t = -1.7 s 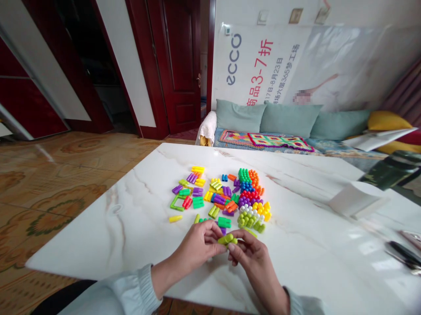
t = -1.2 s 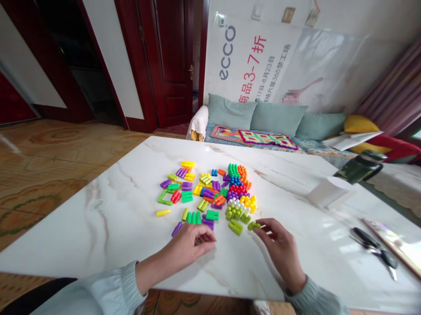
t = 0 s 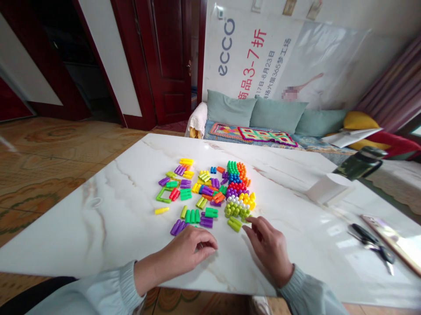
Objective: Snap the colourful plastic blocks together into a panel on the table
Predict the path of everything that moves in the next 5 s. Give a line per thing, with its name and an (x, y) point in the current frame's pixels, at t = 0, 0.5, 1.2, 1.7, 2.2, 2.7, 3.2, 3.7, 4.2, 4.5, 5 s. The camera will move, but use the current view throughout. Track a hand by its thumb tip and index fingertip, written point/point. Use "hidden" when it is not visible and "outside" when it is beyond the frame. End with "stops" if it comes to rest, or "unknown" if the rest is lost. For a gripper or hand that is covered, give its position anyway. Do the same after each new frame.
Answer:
lime green peg block: (235, 224) (234, 236) (234, 226) (234, 216) stops
left hand: (214, 251)/(219, 253) (214, 251)/(219, 254) (214, 255)/(222, 243) (213, 250)/(220, 248) (210, 238)/(218, 228) (203, 217)/(211, 206) (202, 204)/(209, 198) (216, 198)/(219, 182) (211, 188)/(217, 184) (218, 185)/(225, 184) (221, 193)/(222, 191)
right hand: (247, 226)/(245, 221) (236, 239)/(233, 236) (237, 227)/(234, 228) (236, 229)/(233, 227) (232, 230)/(228, 229) (215, 233)/(209, 226) (208, 230)/(203, 215) (206, 230)/(202, 224) stops

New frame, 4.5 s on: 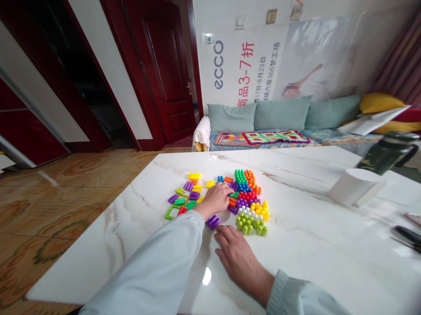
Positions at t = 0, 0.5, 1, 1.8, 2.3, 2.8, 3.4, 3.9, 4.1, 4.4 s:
yellow peg block: hidden hidden (196, 189) (206, 213) (215, 237) (228, 251) (277, 221) (269, 219) stops
left hand: (226, 198)/(234, 195) (230, 206)/(231, 203) (197, 214)/(201, 206) (205, 190)/(204, 186) (208, 242)/(219, 229) (218, 253)/(237, 245) (208, 231)/(217, 216) (207, 232)/(217, 220) (200, 229)/(209, 219) (167, 194)/(167, 195)
right hand: (218, 247)/(213, 240) (218, 249)/(212, 240) (219, 248)/(212, 240) (218, 248)/(213, 240) (227, 239)/(228, 225) (232, 250)/(229, 246) (284, 219)/(282, 216) (276, 219)/(272, 215) (280, 215)/(279, 209) (255, 257)/(248, 248)

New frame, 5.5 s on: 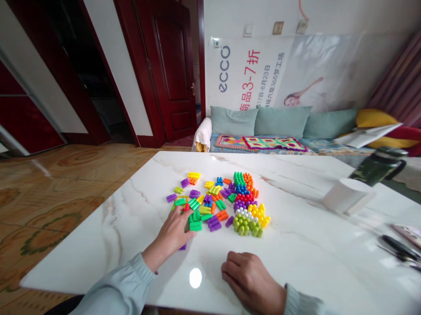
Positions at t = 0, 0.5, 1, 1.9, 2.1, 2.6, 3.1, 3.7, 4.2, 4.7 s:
green square frame piece: hidden (186, 214) (196, 212) (195, 212) (195, 212) (196, 211) (195, 211) (194, 207) (193, 202) (190, 200)
left hand: (191, 231)/(192, 211) (183, 218)/(192, 206) (194, 231)/(206, 228) (195, 239)/(203, 229) (195, 240)/(203, 230) (195, 242)/(203, 230) (190, 238)/(203, 232) (192, 218)/(204, 217) (191, 213)/(202, 209) (189, 214)/(201, 210)

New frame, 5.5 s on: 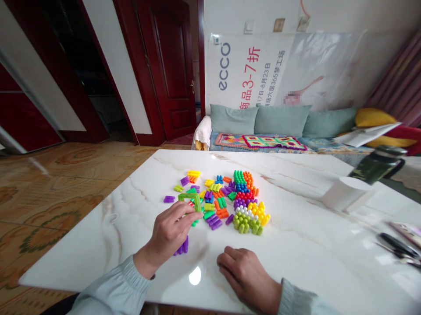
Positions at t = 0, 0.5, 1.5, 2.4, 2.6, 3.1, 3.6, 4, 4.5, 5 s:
green square frame piece: (189, 201) (193, 201) (218, 264) (201, 231) (200, 223) (203, 225) (214, 243) (216, 247) (203, 216) (202, 221)
yellow square frame piece: (190, 199) (198, 201) hidden (229, 240) (229, 229) (220, 243) (220, 243) (219, 247) (221, 208) (202, 184)
left hand: (191, 215)/(204, 216) (196, 216)/(202, 213) (214, 276)/(219, 262) (207, 235)/(199, 227) (199, 217)/(192, 212) (200, 232)/(201, 215) (208, 259)/(209, 247) (209, 264)/(210, 253) (197, 221)/(208, 216) (194, 242)/(184, 206)
right hand: (222, 265)/(222, 271) (222, 266)/(222, 271) (215, 277)/(220, 281) (235, 246)/(236, 255) (235, 236)/(238, 247) (224, 247)/(230, 254) (213, 253)/(218, 254) (215, 265)/(214, 263) (224, 231)/(217, 222) (262, 202)/(263, 197)

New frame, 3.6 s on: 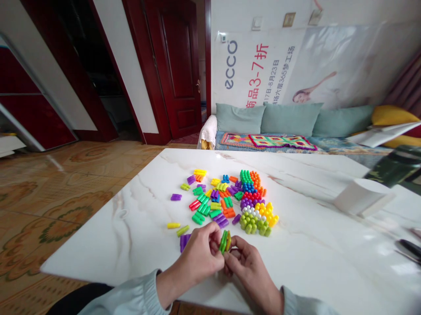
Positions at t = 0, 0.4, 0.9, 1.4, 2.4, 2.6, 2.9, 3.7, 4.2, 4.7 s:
yellow peg block: (273, 220) (273, 220) (273, 220) (272, 222) (247, 217) (247, 217) hidden hidden hidden hidden
green square frame piece: (223, 242) (225, 246) (212, 215) (210, 219) (210, 219) (210, 219) (210, 219) (210, 229) (212, 204) (212, 204)
yellow square frame piece: (228, 242) (228, 246) (230, 207) (210, 183) (210, 183) (210, 183) (210, 183) (210, 183) hidden hidden
purple three-peg block: (185, 242) (185, 242) (185, 242) (185, 242) (185, 242) (185, 242) (185, 242) (207, 239) hidden hidden
pile of colourful plastic blocks: (229, 201) (229, 201) (229, 201) (229, 201) (223, 201) (221, 202) (219, 210) (214, 201) (216, 193) (218, 200)
left hand: (216, 257)/(217, 246) (217, 263)/(218, 251) (205, 220)/(215, 215) (201, 240)/(191, 205) (189, 176)/(183, 173) (206, 179)/(202, 173) (212, 176)/(210, 172) (212, 253)/(213, 212) (204, 193)/(191, 175) (212, 179)/(206, 166)
right hand: (221, 252)/(225, 253) (223, 264)/(222, 262) (232, 231)/(225, 222) (270, 202)/(271, 198) (261, 173)/(258, 173) (240, 181)/(241, 174) (222, 178)/(222, 174) (232, 235)/(227, 207) (231, 165)/(236, 163) (216, 172)/(218, 166)

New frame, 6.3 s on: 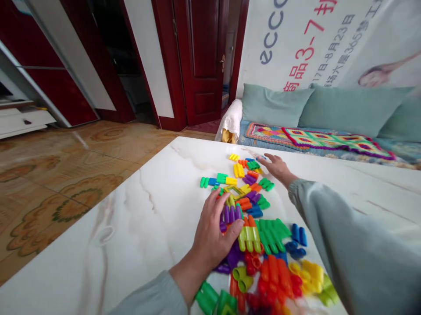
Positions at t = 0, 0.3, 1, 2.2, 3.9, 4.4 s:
pile of colourful plastic blocks: (258, 236) (250, 227) (265, 281) (222, 225) (212, 233) (213, 239)
left hand: (241, 222)/(231, 194) (239, 220)/(225, 192) (231, 251)/(220, 210) (203, 308)/(204, 256) outside outside

